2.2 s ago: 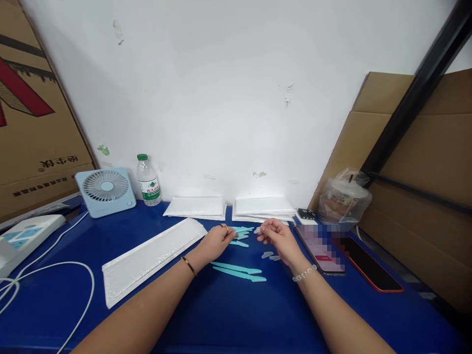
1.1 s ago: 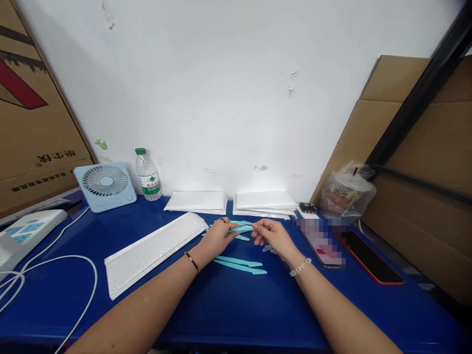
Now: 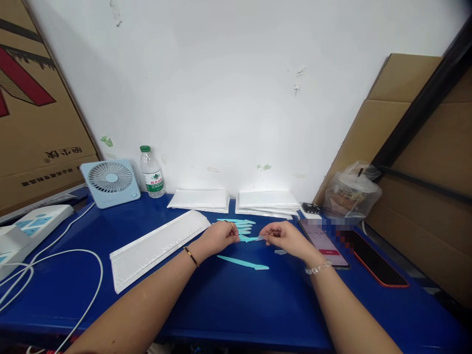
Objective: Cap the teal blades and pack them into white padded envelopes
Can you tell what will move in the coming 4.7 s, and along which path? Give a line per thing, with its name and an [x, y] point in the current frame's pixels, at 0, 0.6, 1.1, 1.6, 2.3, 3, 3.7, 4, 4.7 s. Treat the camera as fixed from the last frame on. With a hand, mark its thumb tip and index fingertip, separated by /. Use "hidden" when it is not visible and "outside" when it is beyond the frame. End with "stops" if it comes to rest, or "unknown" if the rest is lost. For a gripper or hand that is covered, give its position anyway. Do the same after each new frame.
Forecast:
white padded envelope: [157, 248] [157, 248] [157, 248] [157, 248] [157, 248] [157, 248] [157, 248] [157, 248] [224, 236]
bunch of teal blades: [237, 227] [237, 227] [237, 227] [237, 227] [240, 230] [247, 221] [268, 244] [293, 232] [302, 241]
teal blade: [243, 263] [246, 264] [243, 257] [244, 251] hidden hidden hidden hidden hidden
clear blade cap: [280, 252] [275, 247] [269, 242] [266, 246] hidden hidden hidden hidden hidden
left hand: [239, 239]/[237, 241] [242, 268]/[243, 258] [243, 263]/[241, 258] [234, 253]/[238, 255] [243, 251]/[239, 217] [243, 229]/[243, 223] [275, 243]/[276, 241] [261, 253]/[249, 210] [236, 224]/[238, 209]
right hand: [265, 238]/[260, 238] [280, 251]/[280, 249] [274, 243]/[272, 244] [272, 246]/[270, 247] [255, 241]/[252, 239] [265, 225]/[264, 214] [255, 236]/[251, 225] [279, 213]/[274, 218] [280, 217]/[273, 220]

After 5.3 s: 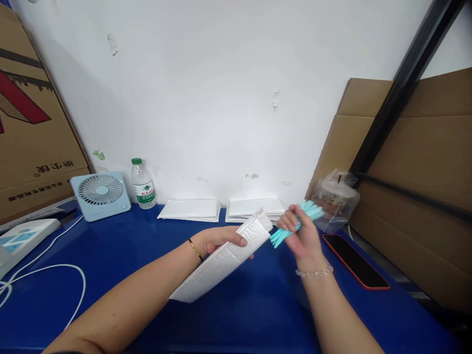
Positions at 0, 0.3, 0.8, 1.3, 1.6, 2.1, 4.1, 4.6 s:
white padded envelope: [223, 261] [230, 276] [218, 258] [220, 249] [195, 254] [193, 197] [192, 204] [192, 204]
white padded envelope: hidden hidden hidden hidden hidden hidden [215, 194] [201, 189]
bunch of teal blades: [296, 223] [291, 218] [243, 205] hidden hidden hidden hidden hidden
left hand: [250, 249]/[260, 242] [259, 255]/[273, 253] [230, 245]/[259, 225] [239, 213]/[248, 219] [235, 222]/[245, 233] [168, 196]/[170, 199] [230, 198]/[227, 188] [208, 185]/[211, 179]
right hand: [292, 206]/[289, 211] [290, 202]/[285, 208] [236, 196]/[234, 191] [244, 208]/[242, 203] [232, 218]/[230, 220] [217, 195]/[216, 202] unknown

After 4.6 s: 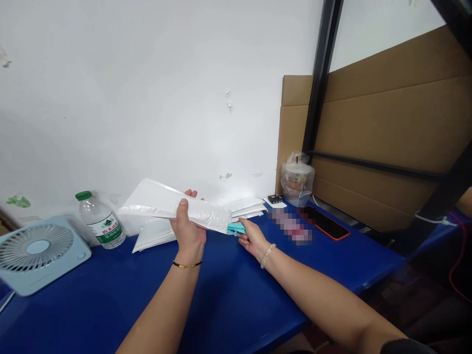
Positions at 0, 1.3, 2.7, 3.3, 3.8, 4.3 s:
white padded envelope: [177, 206] [189, 218] [143, 277] stops
bunch of teal blades: [236, 228] [230, 243] [232, 256] stops
left hand: [184, 200]/[185, 193] [188, 235]/[183, 209] [220, 241]/[219, 242] [223, 239]/[223, 241] [227, 242]/[225, 240] [220, 240]/[219, 236]
right hand: [238, 218]/[240, 223] [239, 220]/[243, 228] [237, 236]/[240, 236] [240, 234]/[242, 235] [250, 239]/[251, 238] [249, 231]/[248, 228]

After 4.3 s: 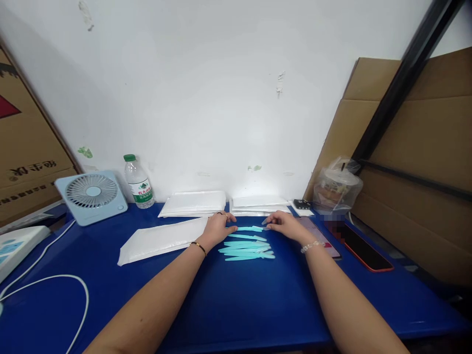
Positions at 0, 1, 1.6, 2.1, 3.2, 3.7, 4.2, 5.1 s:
left hand: [237, 229]/[236, 224] [239, 231]/[237, 232] [245, 242]/[241, 242] [240, 233]/[237, 232] [244, 248]/[241, 247] [243, 241]/[239, 237] [242, 242]/[240, 244] [247, 257]/[243, 254]
right hand: [268, 228]/[267, 224] [267, 233]/[269, 235] [262, 243]/[263, 242] [270, 234]/[273, 234] [268, 247]/[269, 247] [270, 235]/[271, 234] [265, 243]/[266, 244] [271, 256]/[272, 253]

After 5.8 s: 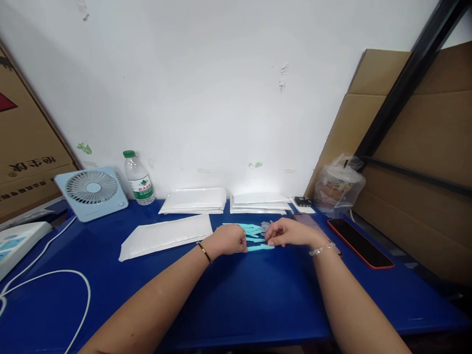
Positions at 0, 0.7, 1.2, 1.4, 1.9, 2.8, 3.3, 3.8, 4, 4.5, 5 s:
teal blade: hidden [235, 215] [241, 220] [243, 223] [244, 232] [246, 250] stops
left hand: [246, 253]/[244, 253] [229, 218]/[232, 225] [232, 223]/[231, 228] [235, 225]/[233, 231] [237, 239]/[237, 235] [239, 235]/[234, 240] [237, 233]/[236, 238] [239, 236]/[238, 231] [238, 235]/[237, 232] [238, 230]/[236, 233] [236, 229]/[235, 232]
right hand: [269, 244]/[268, 243] [267, 212]/[265, 213] [261, 211]/[256, 214] [256, 216]/[251, 219] [271, 237]/[269, 237] [276, 236]/[270, 236] [269, 234]/[266, 233] [278, 232]/[275, 230] [275, 236]/[275, 235] [269, 229]/[266, 230] [264, 230]/[260, 231]

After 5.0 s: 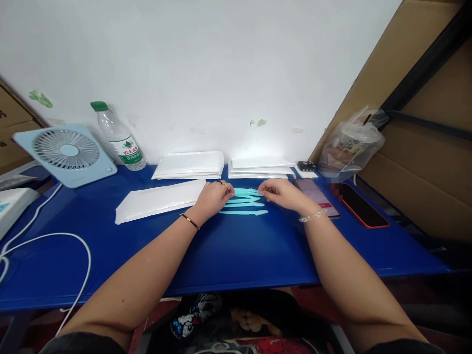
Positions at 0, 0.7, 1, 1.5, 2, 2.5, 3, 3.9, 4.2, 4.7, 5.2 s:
left hand: [233, 193]/[232, 196] [233, 201]/[233, 200] [231, 196]/[227, 200] [230, 191]/[228, 196] [230, 190]/[230, 194] [230, 195]/[230, 192] [228, 191]/[227, 192] [224, 186]/[225, 187] [230, 193]/[230, 195] [226, 196]/[225, 198] [226, 196]/[225, 198]
right hand: [263, 194]/[259, 195] [268, 195]/[265, 194] [269, 190]/[266, 192] [263, 192]/[259, 194] [263, 193]/[259, 194] [276, 191]/[272, 189] [270, 183]/[271, 186] [260, 188]/[261, 187] [258, 194]/[258, 192] [267, 191]/[267, 192] [261, 196]/[260, 198]

